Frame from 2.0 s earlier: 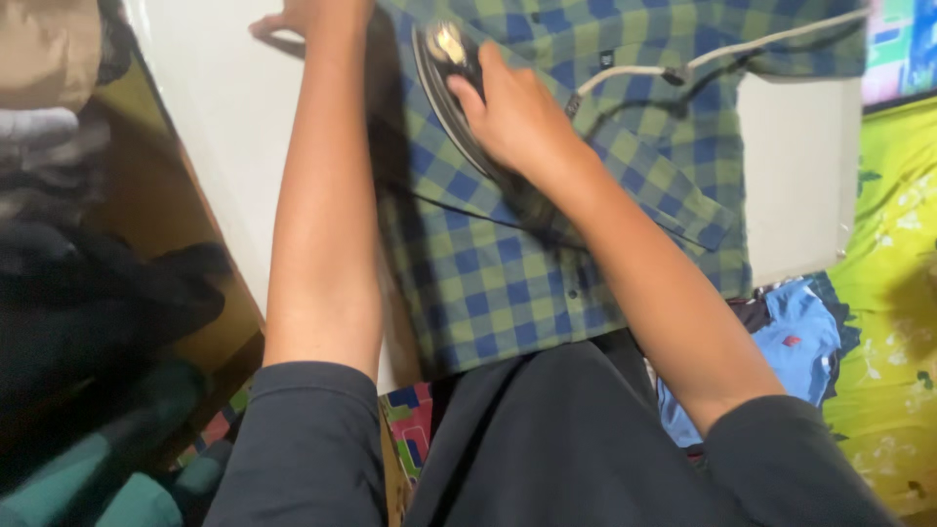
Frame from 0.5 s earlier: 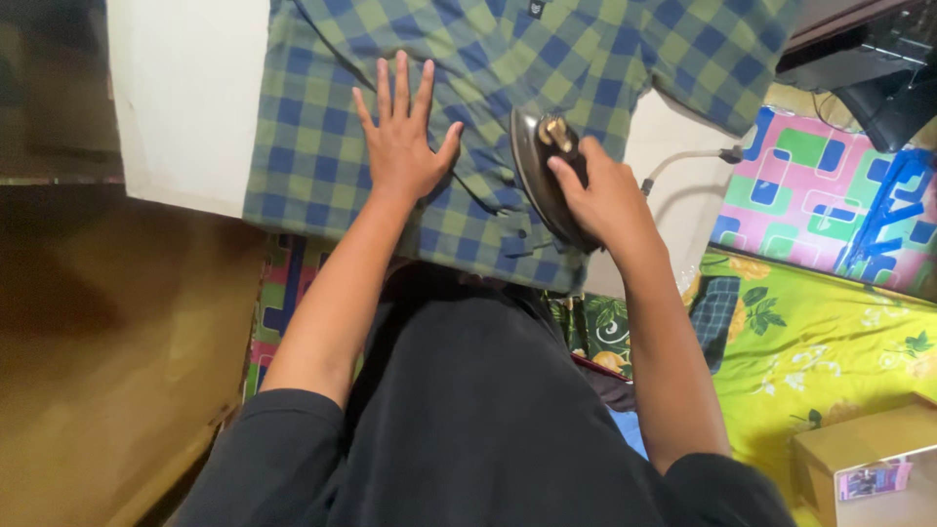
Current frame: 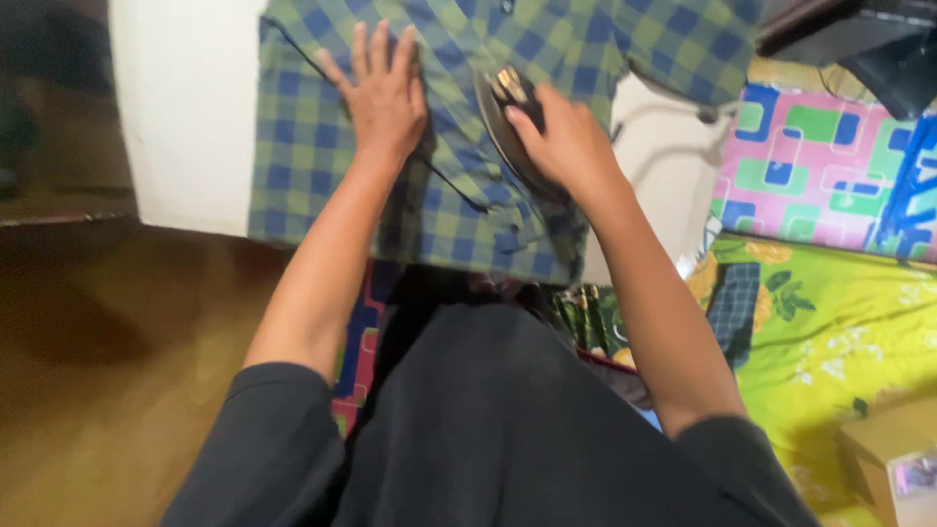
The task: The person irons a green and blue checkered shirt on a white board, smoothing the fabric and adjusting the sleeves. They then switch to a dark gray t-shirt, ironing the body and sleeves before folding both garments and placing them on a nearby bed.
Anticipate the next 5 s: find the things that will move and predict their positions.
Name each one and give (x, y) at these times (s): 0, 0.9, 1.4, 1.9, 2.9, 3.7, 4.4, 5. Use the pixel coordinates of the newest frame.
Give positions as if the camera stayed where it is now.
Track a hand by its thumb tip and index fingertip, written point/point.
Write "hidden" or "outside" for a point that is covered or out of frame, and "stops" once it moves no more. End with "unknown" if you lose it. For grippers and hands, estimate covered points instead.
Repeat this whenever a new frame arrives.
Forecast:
metal clothes iron with black handle: (521, 132) (486, 76) (476, 85) (560, 194) (628, 208) (526, 151) (509, 136) (473, 155)
green and blue checkered shirt: (454, 102) (451, 57) (447, 65) (444, 76) (469, 130) (458, 94) (453, 60) (453, 60)
left hand: (417, 75)/(413, 29) outside unknown
right hand: (512, 112)/(539, 110) (482, 65)/(511, 74) (474, 65)/(502, 78) (564, 175)/(587, 183) (635, 191)/(644, 196) (526, 126)/(546, 116) (497, 114)/(529, 107) (470, 142)/(501, 150)

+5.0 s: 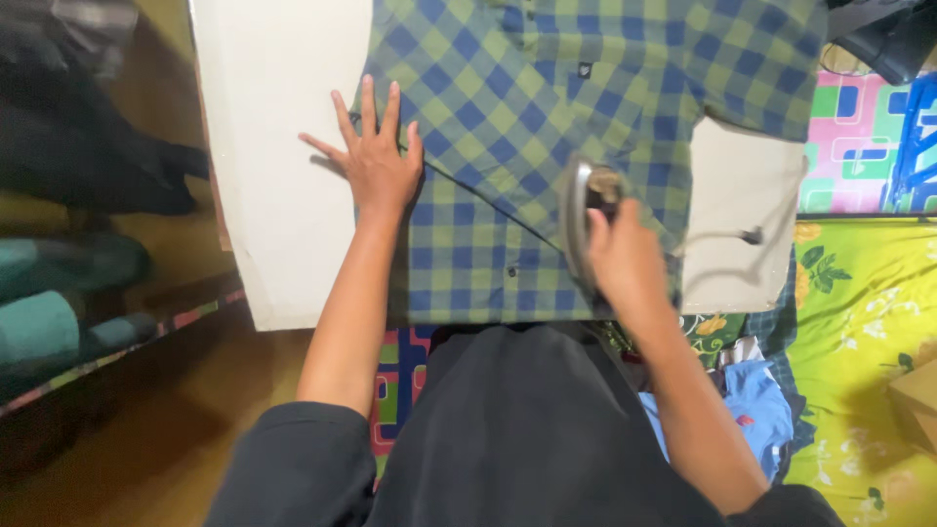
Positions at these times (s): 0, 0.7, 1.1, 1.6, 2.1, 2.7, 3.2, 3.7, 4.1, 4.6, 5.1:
metal clothes iron with black handle: (591, 222) (443, 113) (405, 55) (394, 75) (496, 145) outside outside outside outside stops
green and blue checkered shirt: (534, 132) (534, 132) (534, 132) (534, 132) (552, 120) (560, 122) (557, 120) (540, 124) (547, 100) (547, 100) (558, 100)
left hand: (414, 124)/(397, 85) (396, 124)/(365, 83) (373, 129)/(348, 89) (368, 116)/(346, 82) (385, 125)/(379, 86) outside outside outside outside outside (673, 58)/(657, 69)
right hand: (590, 212)/(617, 213) (453, 74)/(484, 69) (417, 18)/(444, 18) (407, 45)/(438, 41) (494, 129)/(516, 113) outside outside outside (831, 55)/(866, 44) (781, 131)/(777, 133) (882, 122)/(885, 88)

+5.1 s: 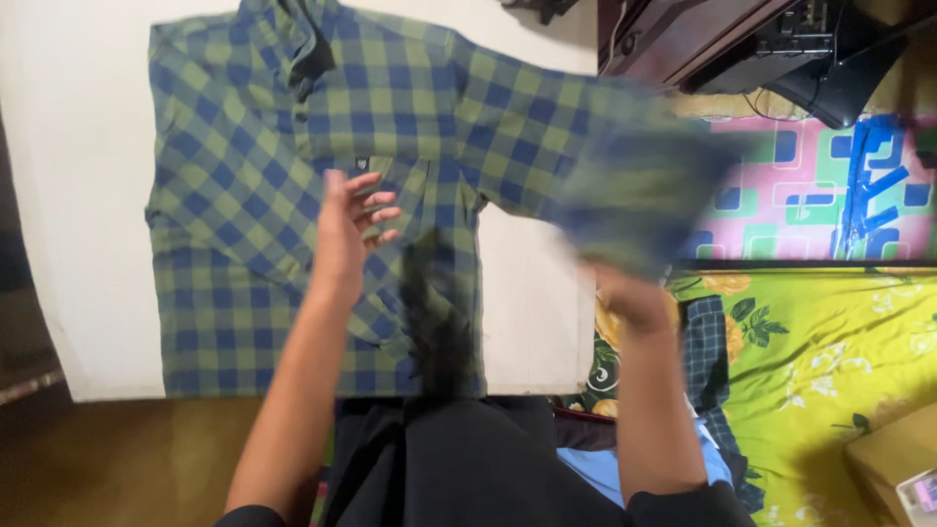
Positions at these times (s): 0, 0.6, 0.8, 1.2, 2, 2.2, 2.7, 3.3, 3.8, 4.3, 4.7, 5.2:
green and blue checkered shirt: (322, 198) (333, 198) (321, 204) (345, 208) (332, 205) (332, 212) (296, 213) (303, 233) (305, 242) (316, 247) (317, 249) (317, 235)
left hand: (340, 182)/(378, 177) (288, 282)/(293, 275) (244, 345)/(229, 327) (240, 344)/(235, 338) (229, 362)/(214, 364) (230, 372)/(220, 375) (275, 302)/(228, 278) (294, 372)/(266, 349) (262, 398)/(253, 390) (248, 405)/(250, 387) (240, 408)/(236, 410) (215, 352)/(200, 333)
right hand: (579, 232)/(585, 198) (467, 222)/(475, 185) (434, 233)/(440, 194) (396, 277)/(401, 236) (400, 139)/(406, 86) (388, 114)/(390, 54) (365, 194)/(382, 137) (459, 237)/(438, 207) (457, 223)/(457, 226) (461, 226)/(456, 226) (462, 235)/(455, 234) (376, 206)/(372, 163)

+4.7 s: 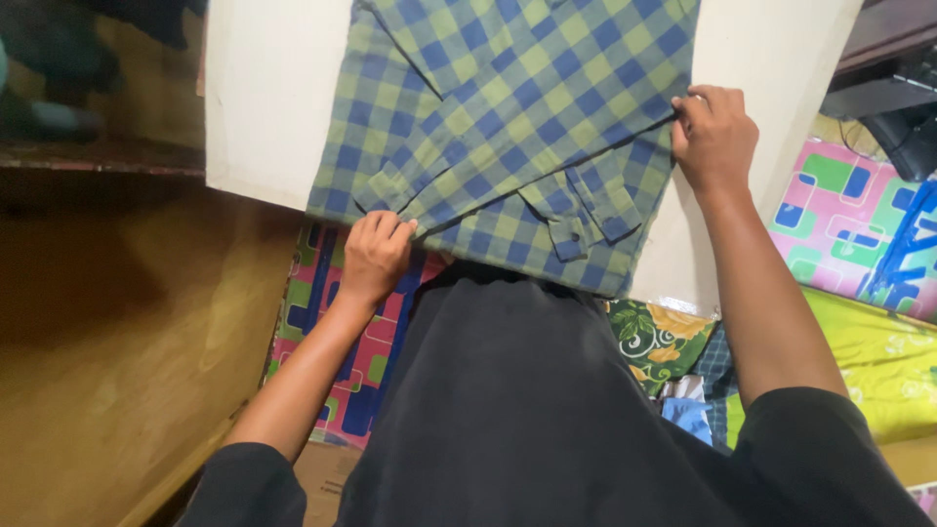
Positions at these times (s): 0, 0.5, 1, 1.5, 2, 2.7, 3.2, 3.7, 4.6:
green and blue checkered shirt: (512, 95) (514, 83) (513, 73) stops
left hand: (411, 227)/(407, 228) (394, 165)/(389, 139) (455, 130)/(428, 88) (468, 128)/(434, 86) (549, 91)/(537, 26) (455, 161)/(416, 130) (427, 191)/(388, 159) (409, 220)/(373, 178) (621, 70)/(625, 14)
right hand: (683, 117)/(681, 113) (605, 62)/(620, 13) (598, 15)/outside outside outside outside (489, 115)/(516, 60) (427, 195)/(423, 145) outside

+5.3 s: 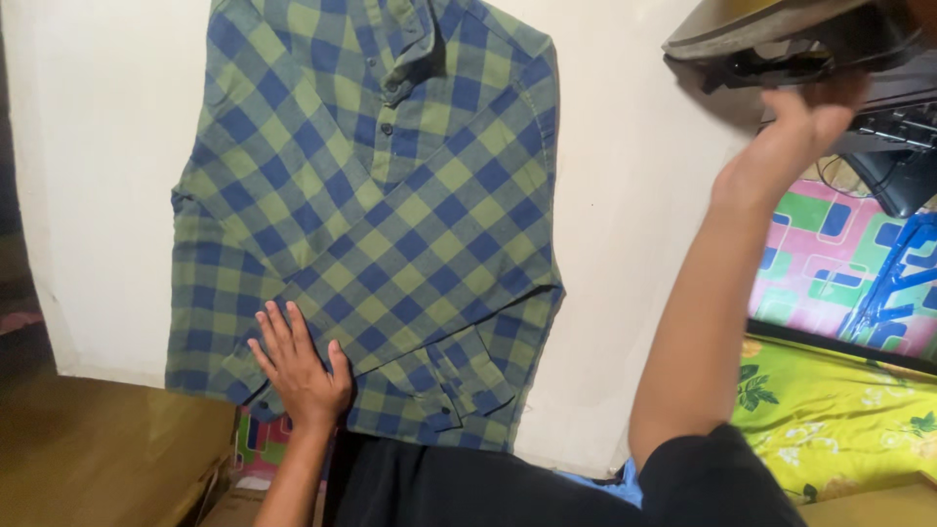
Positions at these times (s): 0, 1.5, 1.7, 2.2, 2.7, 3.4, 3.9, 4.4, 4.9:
metal clothes iron with black handle: (791, 41) (468, 233) (487, 229) (488, 244) (448, 262) (454, 245) (505, 209) (490, 218) (486, 211)
left hand: (335, 341)/(286, 303) (331, 328)/(299, 275) (327, 328)/(294, 275) (326, 330)/(289, 277) (335, 334)/(297, 284) (336, 330)/(289, 284) (307, 346)/(252, 298) (308, 343)/(254, 296) (308, 337)/(255, 291)
right hand: (770, 100)/(843, 75) (477, 206)/(513, 210) (491, 208)/(528, 212) (495, 211)/(530, 217) (450, 239)/(465, 242) (460, 219)/(467, 220) (507, 173)/(518, 177) (495, 178)/(502, 180) (487, 178)/(500, 184)

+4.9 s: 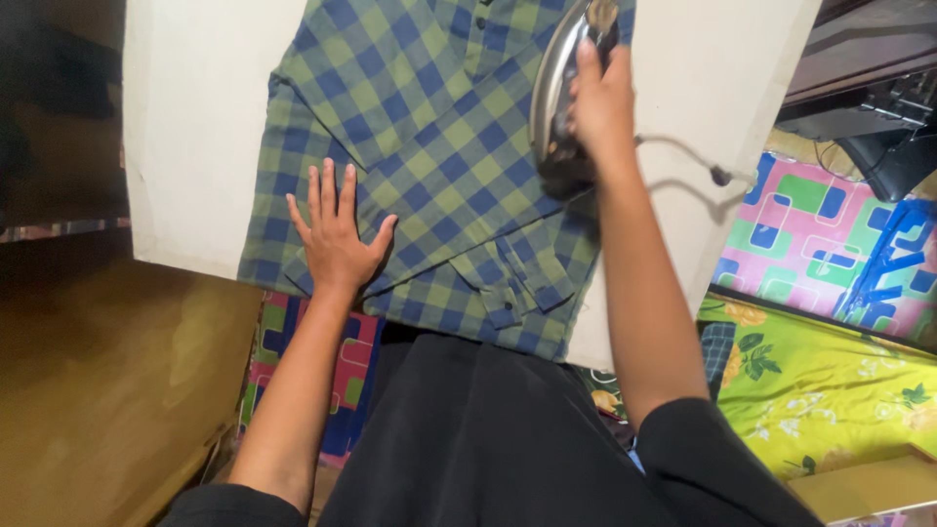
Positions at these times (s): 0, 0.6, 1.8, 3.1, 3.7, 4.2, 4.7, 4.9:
metal clothes iron with black handle: (574, 91) (604, 88) (524, 156) (423, 220) (377, 217) (346, 216) (365, 216) (340, 246)
left hand: (392, 219)/(348, 167) (388, 221)/(346, 171) (381, 222)/(345, 175) (264, 285)/(264, 272) (247, 275)/(242, 266) (255, 283)/(232, 262) (261, 281)/(236, 237) (260, 269)/(242, 233)
right hand: (584, 50)/(589, 65) (614, 50)/(624, 64) (539, 110)/(544, 126) (441, 191)/(448, 199) (387, 185)/(397, 195) (356, 188)/(367, 196) (372, 180)/(387, 193) (353, 210)/(365, 223)

